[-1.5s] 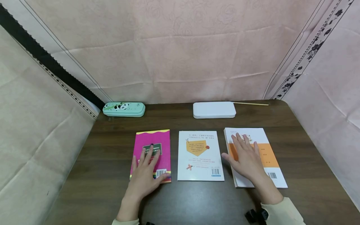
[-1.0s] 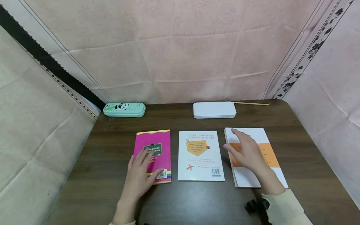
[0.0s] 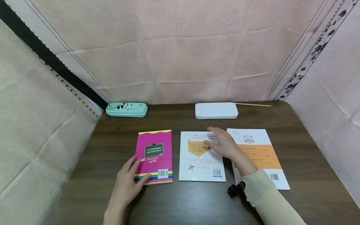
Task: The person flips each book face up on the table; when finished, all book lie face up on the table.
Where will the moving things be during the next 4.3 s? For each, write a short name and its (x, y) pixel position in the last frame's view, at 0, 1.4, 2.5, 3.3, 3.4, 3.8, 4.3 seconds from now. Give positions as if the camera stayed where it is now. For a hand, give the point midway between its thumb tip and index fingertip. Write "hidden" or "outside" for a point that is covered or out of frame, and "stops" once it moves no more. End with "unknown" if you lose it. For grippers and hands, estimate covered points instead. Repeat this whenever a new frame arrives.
pink ABC book: (154, 156) (154, 156) (154, 155) (155, 155) (156, 155) (155, 152) (155, 146)
left hand: (145, 168) (139, 176) (145, 171) (145, 170) (145, 171) (139, 172) (134, 168)
right hand: (204, 135) (181, 135) (171, 135) (170, 134) (170, 134) (171, 132) (172, 122)

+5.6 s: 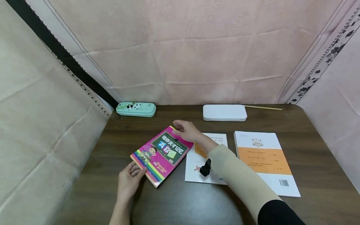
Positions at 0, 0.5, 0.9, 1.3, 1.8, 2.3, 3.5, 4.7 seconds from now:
left hand: (140, 163) (132, 166) (136, 165) (139, 166) (143, 169) (147, 169) (159, 161) (186, 161)
right hand: (171, 127) (183, 135) (187, 139) (184, 146) (181, 140) (176, 136) (189, 133) (215, 135)

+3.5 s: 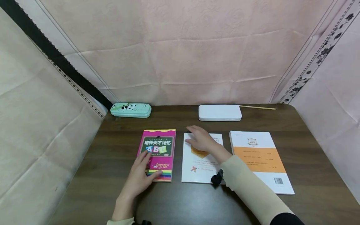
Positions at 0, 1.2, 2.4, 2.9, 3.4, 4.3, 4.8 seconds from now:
white book with cartoon cat cover: (204, 157) (204, 157) (204, 157) (205, 158) (205, 152) (205, 144) (203, 141)
left hand: (156, 162) (183, 162) (190, 172) (189, 173) (185, 168) (180, 160) (180, 159)
right hand: (185, 133) (211, 135) (219, 137) (221, 138) (223, 133) (225, 122) (225, 121)

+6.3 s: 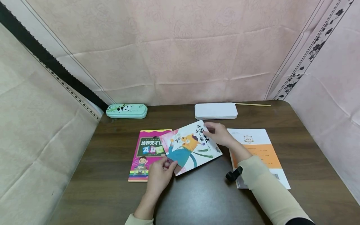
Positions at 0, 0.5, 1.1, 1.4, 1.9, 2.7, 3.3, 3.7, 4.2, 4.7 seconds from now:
white book with cartoon cat cover: (191, 147) (192, 153) (192, 153) (193, 154) (196, 154) stops
left hand: (174, 165) (169, 164) (166, 153) (169, 156) (175, 163) (181, 166) (186, 157) (199, 159) (216, 162) (228, 166)
right hand: (202, 128) (205, 135) (216, 153) (216, 150) (216, 139) (211, 131) (226, 128) (236, 128) (245, 128) (253, 131)

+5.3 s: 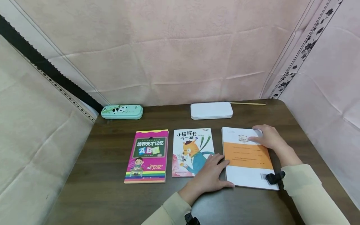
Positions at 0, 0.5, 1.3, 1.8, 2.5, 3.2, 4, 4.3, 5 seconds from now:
white and orange book: (247, 156) (246, 156) (247, 156) (246, 156) (249, 148) (247, 139) (239, 135) (237, 141) (235, 154)
left hand: (232, 173) (231, 173) (229, 174) (229, 175) (226, 166) (222, 157) (216, 154) (216, 156) (210, 159)
right hand: (249, 133) (256, 133) (260, 135) (262, 136) (268, 128) (268, 117) (260, 111) (252, 113) (239, 126)

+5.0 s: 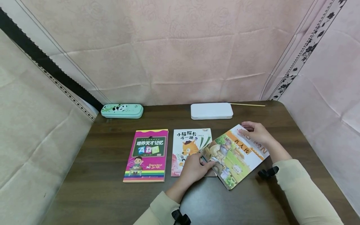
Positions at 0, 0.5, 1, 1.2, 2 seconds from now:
white and orange book: (235, 155) (236, 155) (236, 155) (239, 156) (242, 150)
left hand: (210, 160) (205, 148) (214, 145) (217, 150) (224, 155)
right hand: (239, 127) (252, 139) (265, 154) (263, 147) (251, 129)

